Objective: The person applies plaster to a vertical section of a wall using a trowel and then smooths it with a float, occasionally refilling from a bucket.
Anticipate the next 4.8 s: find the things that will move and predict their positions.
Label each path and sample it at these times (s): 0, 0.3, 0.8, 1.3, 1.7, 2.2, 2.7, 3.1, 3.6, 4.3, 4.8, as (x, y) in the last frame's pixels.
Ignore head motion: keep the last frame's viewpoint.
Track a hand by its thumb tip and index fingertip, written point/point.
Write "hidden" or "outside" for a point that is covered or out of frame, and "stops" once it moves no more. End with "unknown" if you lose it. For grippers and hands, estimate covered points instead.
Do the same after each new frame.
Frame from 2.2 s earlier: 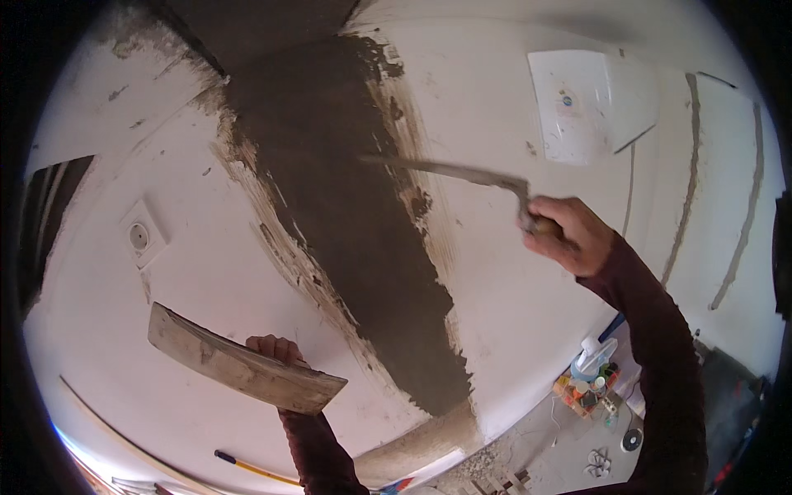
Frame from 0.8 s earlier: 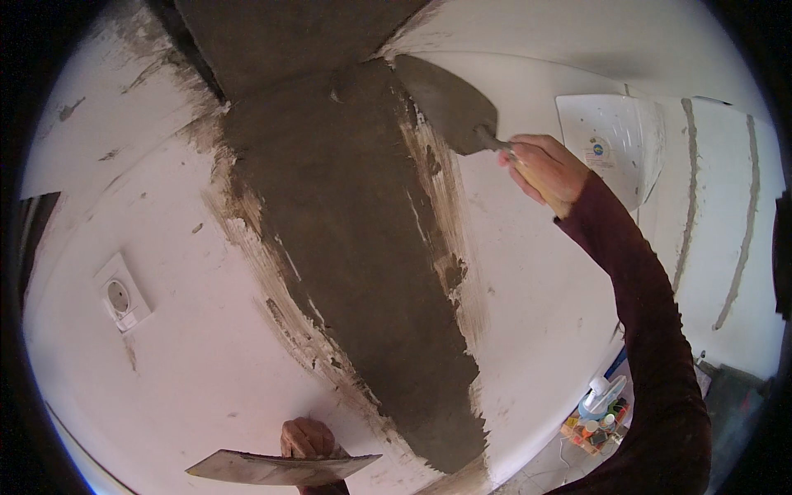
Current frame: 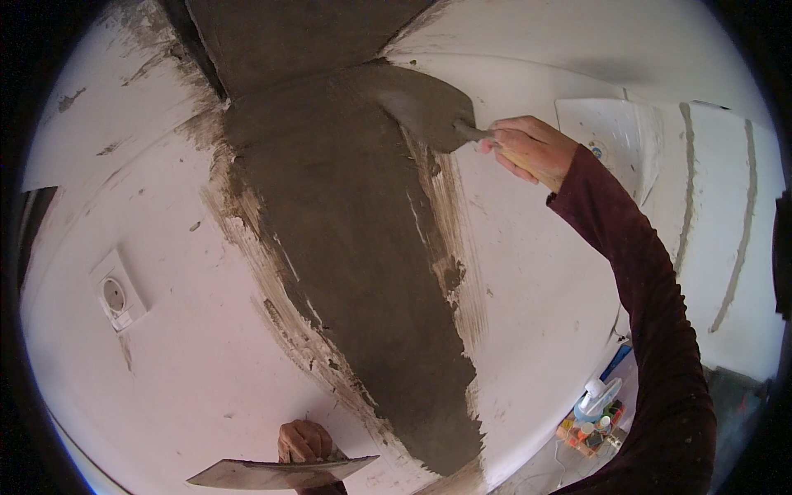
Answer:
pointed trowel with wooden handle: (443, 118) (461, 154) (347, 179) (304, 286) (559, 369) (566, 408) (569, 405) (561, 407) (561, 402) (549, 410) (539, 414)
rectangular steel finishing trowel: (282, 474) (281, 476) (281, 470) (279, 466) (397, 405) (322, 124) (317, 119) (321, 125) (318, 178) (312, 129) (373, 280)
left hand: (285, 455)/(309, 456) (290, 451)/(307, 456) (288, 457)/(303, 455) (279, 455)/(302, 447) (350, 451)/(340, 411) (317, 147)/(298, 117) (306, 133)/(288, 108) (301, 133)/(281, 108) (306, 191)/(284, 159) (291, 133)/(275, 105) (365, 295)/(339, 267)
right hand: (497, 130)/(497, 157) (510, 188)/(485, 215) (360, 198)/(330, 222) (331, 332)/(333, 345) (572, 401)/(563, 413) (577, 436)/(572, 448) (580, 433)/(574, 440) (573, 434)/(567, 444) (574, 428)/(568, 437) (562, 434)/(559, 445) (554, 440)/(554, 450)

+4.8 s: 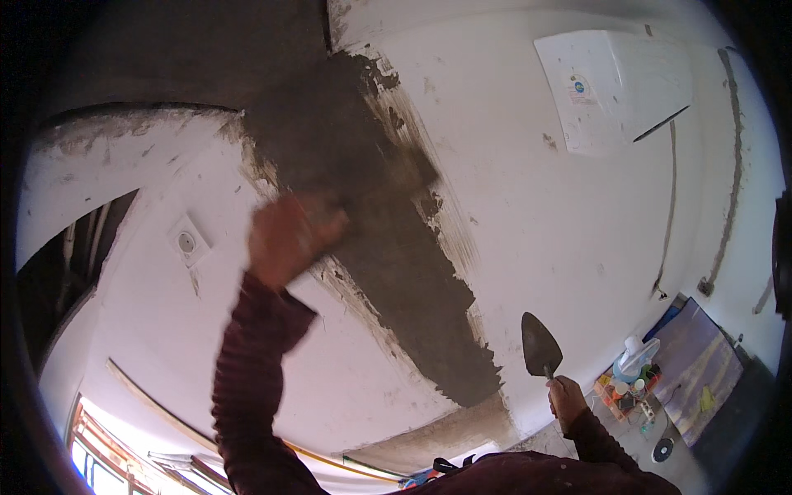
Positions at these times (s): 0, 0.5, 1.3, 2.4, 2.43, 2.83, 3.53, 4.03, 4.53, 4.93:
pointed trowel with wooden handle: (542, 354) (553, 361) (525, 389) (404, 31) (403, 30) (408, 31) (405, 20) (398, 31) (369, 87) (316, 110)
rectangular steel finishing trowel: (353, 210) (322, 107) (370, 210) (315, 361) (314, 362) (316, 364) (320, 367) (322, 368) (328, 366) (337, 331)
left hand: (344, 220)/(331, 203) (311, 112)/(295, 101) (348, 236)/(331, 216) (314, 345)/(322, 350) (314, 345)/(323, 351) (322, 345)/(335, 351) (325, 359)/(341, 357) (324, 349)/(342, 354) (330, 356)/(354, 359) (327, 334)/(346, 331)
right hand: (553, 384)/(552, 395) (560, 389)/(558, 399) (539, 420)/(537, 416) (448, 60)/(445, 38) (449, 60)/(446, 38) (448, 62)/(447, 41) (448, 52)/(447, 30) (442, 63)/(438, 40) (427, 111)/(430, 101) (361, 110)/(375, 103)

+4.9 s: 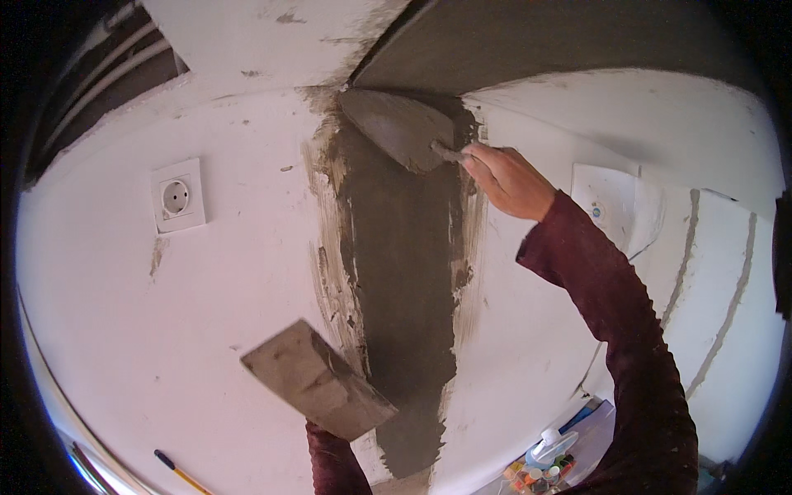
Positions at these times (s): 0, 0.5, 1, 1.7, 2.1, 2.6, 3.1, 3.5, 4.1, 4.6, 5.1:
pointed trowel with wooden handle: (415, 136) (510, 179) (525, 382) (534, 402) (501, 420) (505, 431) (492, 428) (473, 429) (470, 429) (492, 437) (475, 437)
rectangular steel finishing trowel: (318, 380) (388, 293) (379, 134) (391, 127) (403, 236) (407, 134) (355, 136) (307, 136) (378, 179) (408, 128) (401, 143)
left hand: (308, 382)/(326, 382) (370, 320)/(352, 291) (376, 146)/(369, 118) (377, 130)/(373, 104) (393, 256)/(382, 232) (400, 146)/(389, 118) (351, 139)/(345, 113) (296, 139)/(298, 113) (353, 181)/(346, 145) (401, 134)/(396, 106) (396, 144)/(391, 118)
right hand: (467, 163)/(471, 162) (538, 217)/(537, 219) (545, 405)/(543, 413) (552, 425)/(547, 437) (524, 441)/(519, 453) (526, 452)/(521, 460) (513, 450)/(510, 459) (495, 449)/(494, 460) (490, 451)/(489, 458) (512, 457)/(509, 465) (500, 455)/(499, 466)

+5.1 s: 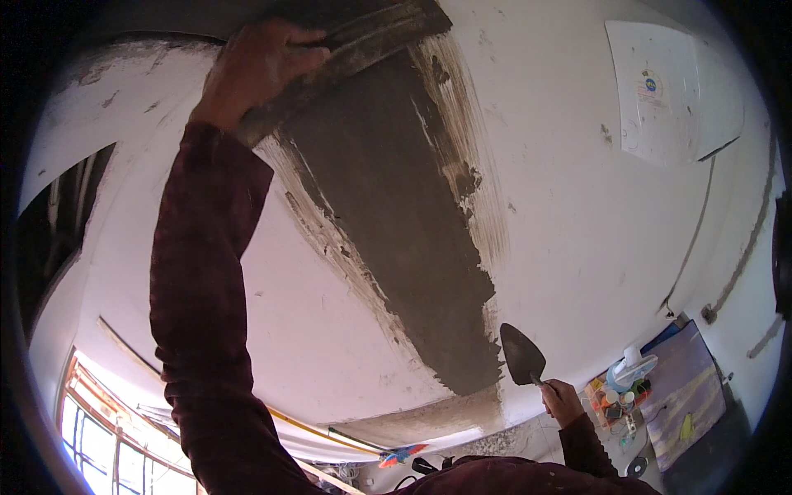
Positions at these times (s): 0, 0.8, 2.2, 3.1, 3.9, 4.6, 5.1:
pointed trowel with wooden handle: (525, 361) (545, 380) (475, 380) (469, 151) (447, 81) (579, 330) (570, 372)
rectangular steel finishing trowel: (334, 59) (337, 59) (381, 366) (368, 415) (359, 320) (389, 182) (369, 185)
left hand: (324, 65)/(316, 41) (323, 74)/(316, 47) (357, 359)/(376, 344) (358, 437)/(372, 425) (332, 361)/(322, 335) (377, 195)/(371, 166) (343, 212)/(335, 193)
right hand: (546, 387)/(545, 399) (562, 409)/(560, 417) (520, 381)/(515, 365) (517, 190)/(526, 177) (509, 118)/(517, 110) (591, 364)/(581, 377) (579, 403)/(570, 415)

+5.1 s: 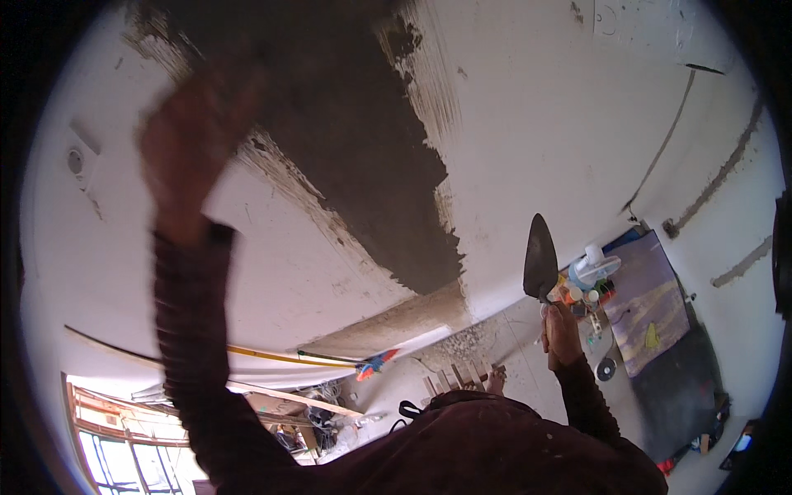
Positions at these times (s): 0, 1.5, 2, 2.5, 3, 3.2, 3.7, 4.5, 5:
pointed trowel with wooden handle: (541, 269) (483, 354) (462, 183) (486, 135) (461, 63) (425, 87) (534, 358) hidden hidden
rectangular steel finishing trowel: (278, 62) (357, 319) (412, 371) (413, 384) (417, 371) (376, 289) (363, 144) (381, 181) (412, 268)
left hand: (248, 100)/(238, 82) (373, 329)/(386, 321) (399, 373)/(410, 369) (397, 402)/(406, 394) (405, 390)/(408, 375) (351, 332)/(340, 312) (357, 154)/(351, 127) (367, 201)/(361, 177) (423, 279)/(425, 265)
right hand: (554, 304)/(545, 317) (516, 356)/(513, 341) (489, 241)/(484, 237) (500, 192)/(499, 190) (513, 101)/(513, 91) (487, 136)/(487, 129) (542, 383)/(543, 385) (493, 483)/(504, 476) outside

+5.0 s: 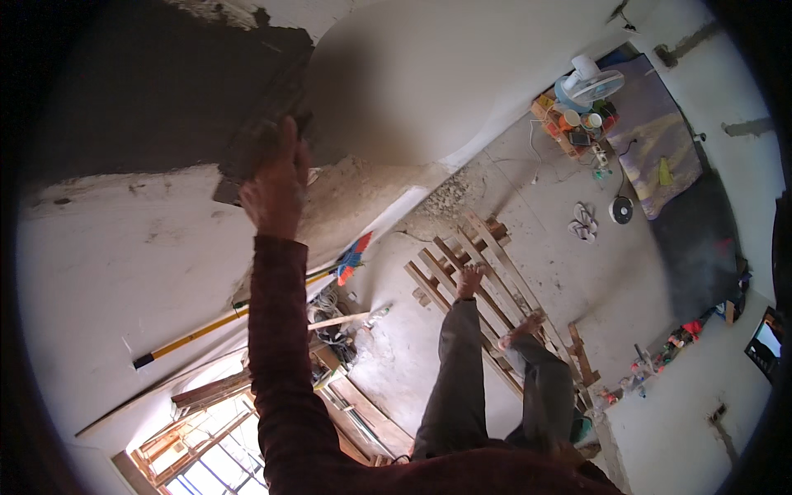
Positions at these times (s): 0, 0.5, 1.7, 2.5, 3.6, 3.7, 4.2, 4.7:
pointed trowel with wooden handle: hidden hidden (558, 444) (567, 429) (574, 425) (574, 425) hidden hidden
rectangular steel finishing trowel: (264, 136) (457, 224) (566, 403) (564, 431) (582, 425) (582, 425) hidden hidden
black plastering float: hidden hidden hidden hidden (562, 420) (559, 423) (590, 417) (707, 372)
left hand: (304, 145)/(295, 120) (446, 221)/(452, 220) (568, 395)/(564, 381) (563, 427)/(564, 417) (586, 408)/(588, 400) (586, 410)/(590, 401) (573, 390)/(581, 384) unknown
right hand: (542, 454)/(548, 448) (503, 433)/(517, 419) (542, 431)/(539, 430) (552, 427)/(555, 423) (563, 427)/(566, 427) (563, 428)/(567, 428) (537, 456)/(541, 452) (696, 395)/(734, 354)

